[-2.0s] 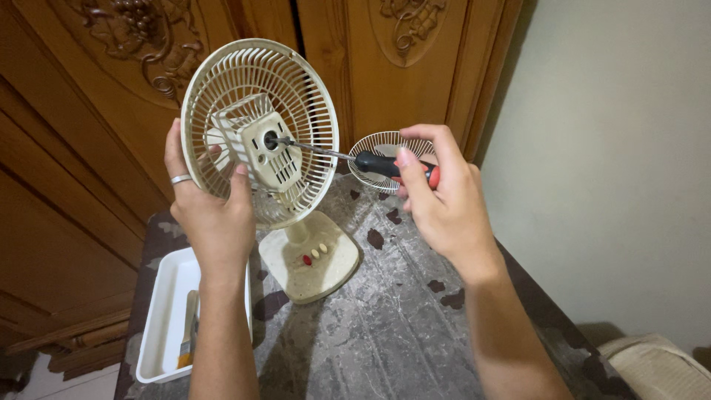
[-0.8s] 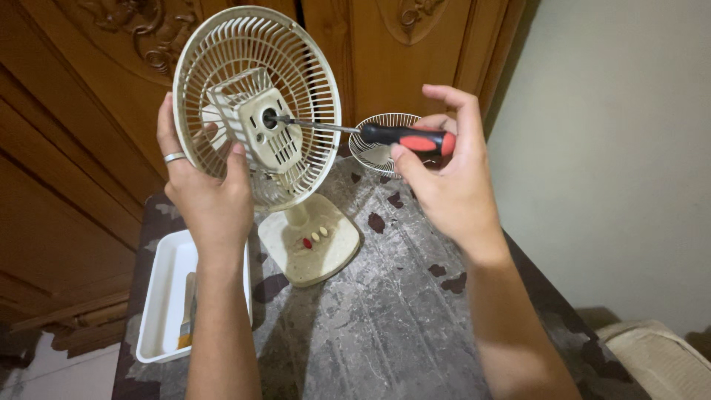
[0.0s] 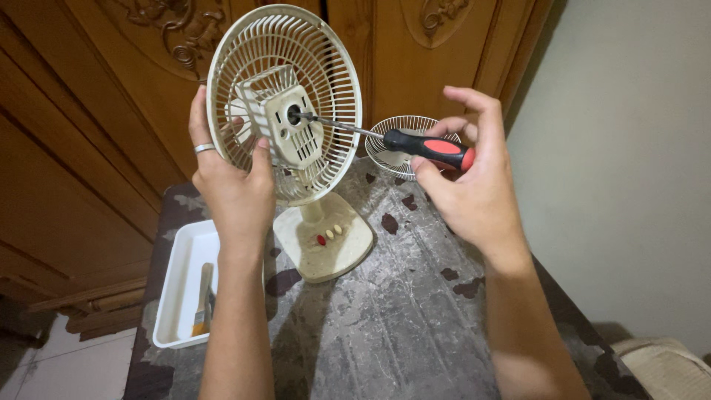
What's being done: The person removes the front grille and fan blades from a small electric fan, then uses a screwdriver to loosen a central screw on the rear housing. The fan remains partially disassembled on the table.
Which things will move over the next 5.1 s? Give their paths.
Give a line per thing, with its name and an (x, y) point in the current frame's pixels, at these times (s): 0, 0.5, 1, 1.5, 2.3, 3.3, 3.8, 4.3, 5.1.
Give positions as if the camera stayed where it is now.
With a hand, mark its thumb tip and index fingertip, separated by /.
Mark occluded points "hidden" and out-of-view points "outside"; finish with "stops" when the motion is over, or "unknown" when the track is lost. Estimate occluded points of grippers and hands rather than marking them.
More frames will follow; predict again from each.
left hand: (260, 139)/(200, 86) (259, 139)/(200, 86) (260, 139)/(199, 86) (259, 140)/(200, 87) (241, 151)/(202, 87) (243, 146)/(199, 92) stops
right hand: (416, 157)/(451, 90) (424, 141)/(439, 104) (415, 148)/(447, 95) (425, 142)/(443, 101) (425, 140)/(434, 117) stops

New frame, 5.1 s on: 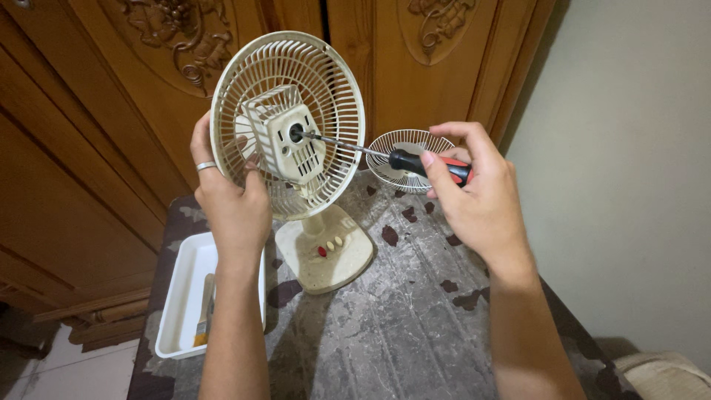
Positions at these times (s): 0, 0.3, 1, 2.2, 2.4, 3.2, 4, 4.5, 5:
cream desk fan: (300, 166) (299, 166) (299, 165) (298, 167) (298, 167) (300, 164) (306, 173) (314, 196) (310, 199)
red and black screwdriver: (404, 161) (399, 155) (397, 156) (403, 158) (413, 157) (425, 182) (412, 183) (398, 186) (375, 198)
left hand: (249, 162)/(209, 111) (248, 162)/(208, 112) (249, 163)/(208, 112) (247, 162)/(207, 112) (250, 161)/(206, 112) (261, 160)/(210, 111) (250, 160)/(227, 117) (243, 172)/(238, 122) (246, 176)/(247, 121)
right hand: (424, 154)/(434, 131) (413, 168)/(430, 135) (410, 168)/(426, 131) (421, 156)/(434, 130) (433, 156)/(450, 126) (430, 150)/(412, 145) (374, 182)/(377, 180) (364, 182)/(368, 177) (349, 193)/(350, 176)

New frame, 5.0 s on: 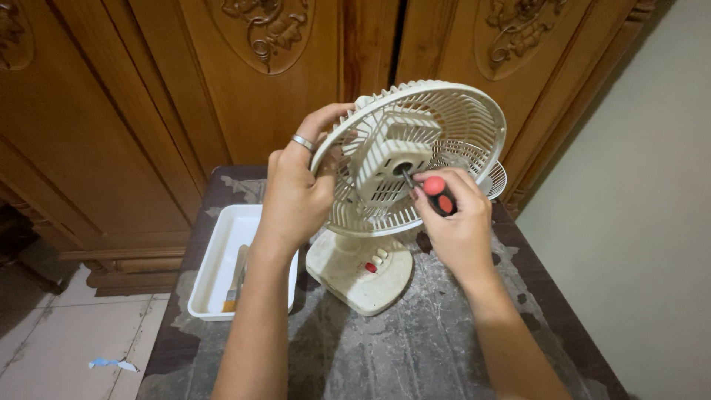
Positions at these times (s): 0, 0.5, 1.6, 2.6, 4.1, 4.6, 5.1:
cream desk fan: (387, 191) (396, 197) (399, 197) (394, 199) (398, 201) stops
red and black screwdriver: (442, 202) (445, 206) (440, 212) (465, 205) (438, 215) stops
left hand: (328, 157)/(346, 105) (337, 166)/(359, 111) (339, 166)/(363, 113) (341, 167)/(368, 118) (348, 173)/(373, 118) (351, 173)/(375, 117) (355, 173)/(377, 119)
right hand: (416, 192)/(422, 176) (435, 200)/(435, 182) (433, 198)/(436, 185) (442, 185)/(450, 183) (416, 201)/(431, 191) (420, 199)/(435, 190) (422, 200)/(438, 194)

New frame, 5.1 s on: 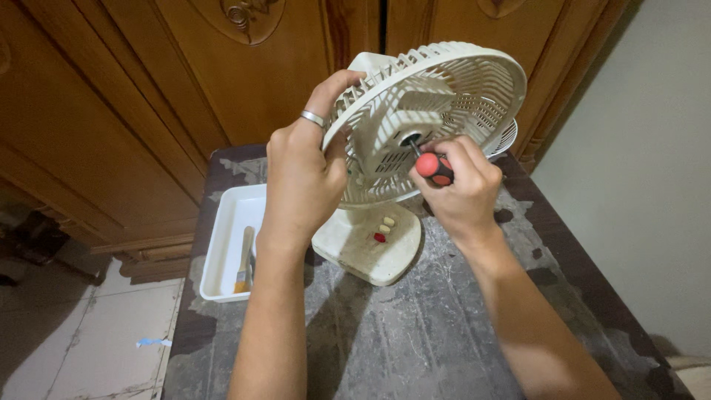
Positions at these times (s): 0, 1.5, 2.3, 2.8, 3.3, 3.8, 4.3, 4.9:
red and black screwdriver: (439, 172) (485, 155) (539, 154) (544, 170) (495, 188) (357, 237) (293, 256) (291, 257)
small metal screw: hidden hidden (477, 162) (479, 168) (424, 200) (313, 257) hidden hidden
left hand: (338, 135)/(352, 71) (412, 147)/(418, 79) (465, 174)/(462, 160) (461, 177)/(460, 163) (413, 212)/(406, 206) (305, 266)/(298, 259) (273, 274)/(270, 269) (269, 276)/(270, 270)
right hand: (417, 159)/(433, 150) (450, 148)/(452, 135) (494, 161)/(487, 153) (482, 180)/(478, 157) (434, 203)/(429, 188) (323, 266)/(323, 251) (280, 268)/(283, 256) (285, 269)/(285, 259)

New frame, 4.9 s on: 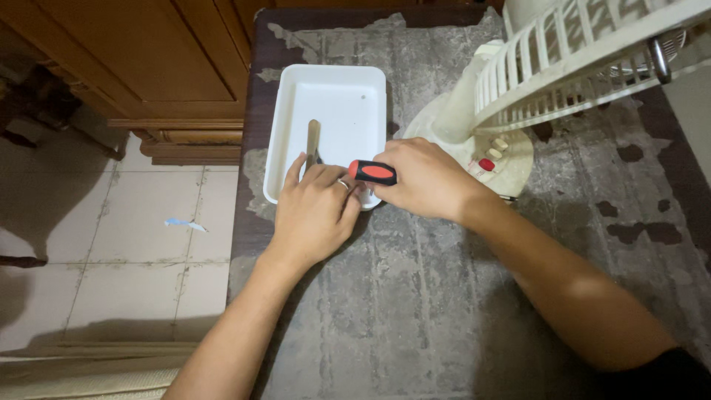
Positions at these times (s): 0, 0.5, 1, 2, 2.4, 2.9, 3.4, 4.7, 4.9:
cream desk fan: (550, 80) (550, 80) (550, 80) (529, 6) outside (585, 9) (593, 9) outside outside
red and black screwdriver: (382, 174) (387, 170) (538, 210) outside outside outside outside outside outside
left hand: (354, 195)/(353, 186) (360, 193)/(358, 183) (436, 186)/(432, 145) (498, 27)/outside outside (580, 13)/outside (573, 18)/outside outside outside
right hand: (375, 188)/(373, 175) (380, 185)/(379, 170) (514, 210)/(510, 189) outside outside outside outside outside outside

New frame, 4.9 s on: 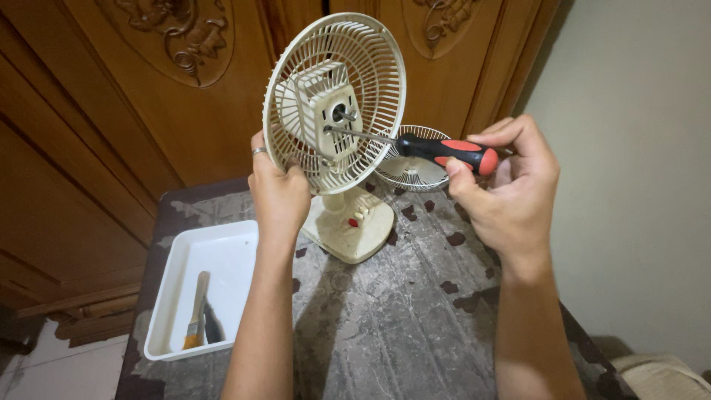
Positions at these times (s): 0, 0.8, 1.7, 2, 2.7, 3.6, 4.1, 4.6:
right hand: (450, 161)/(479, 146) (448, 140)/(445, 146) (443, 151)/(449, 148) (435, 163)/(442, 154) (437, 159)/(457, 119) (441, 152)/(464, 120) (435, 152)/(455, 119) (451, 142)/(451, 130)

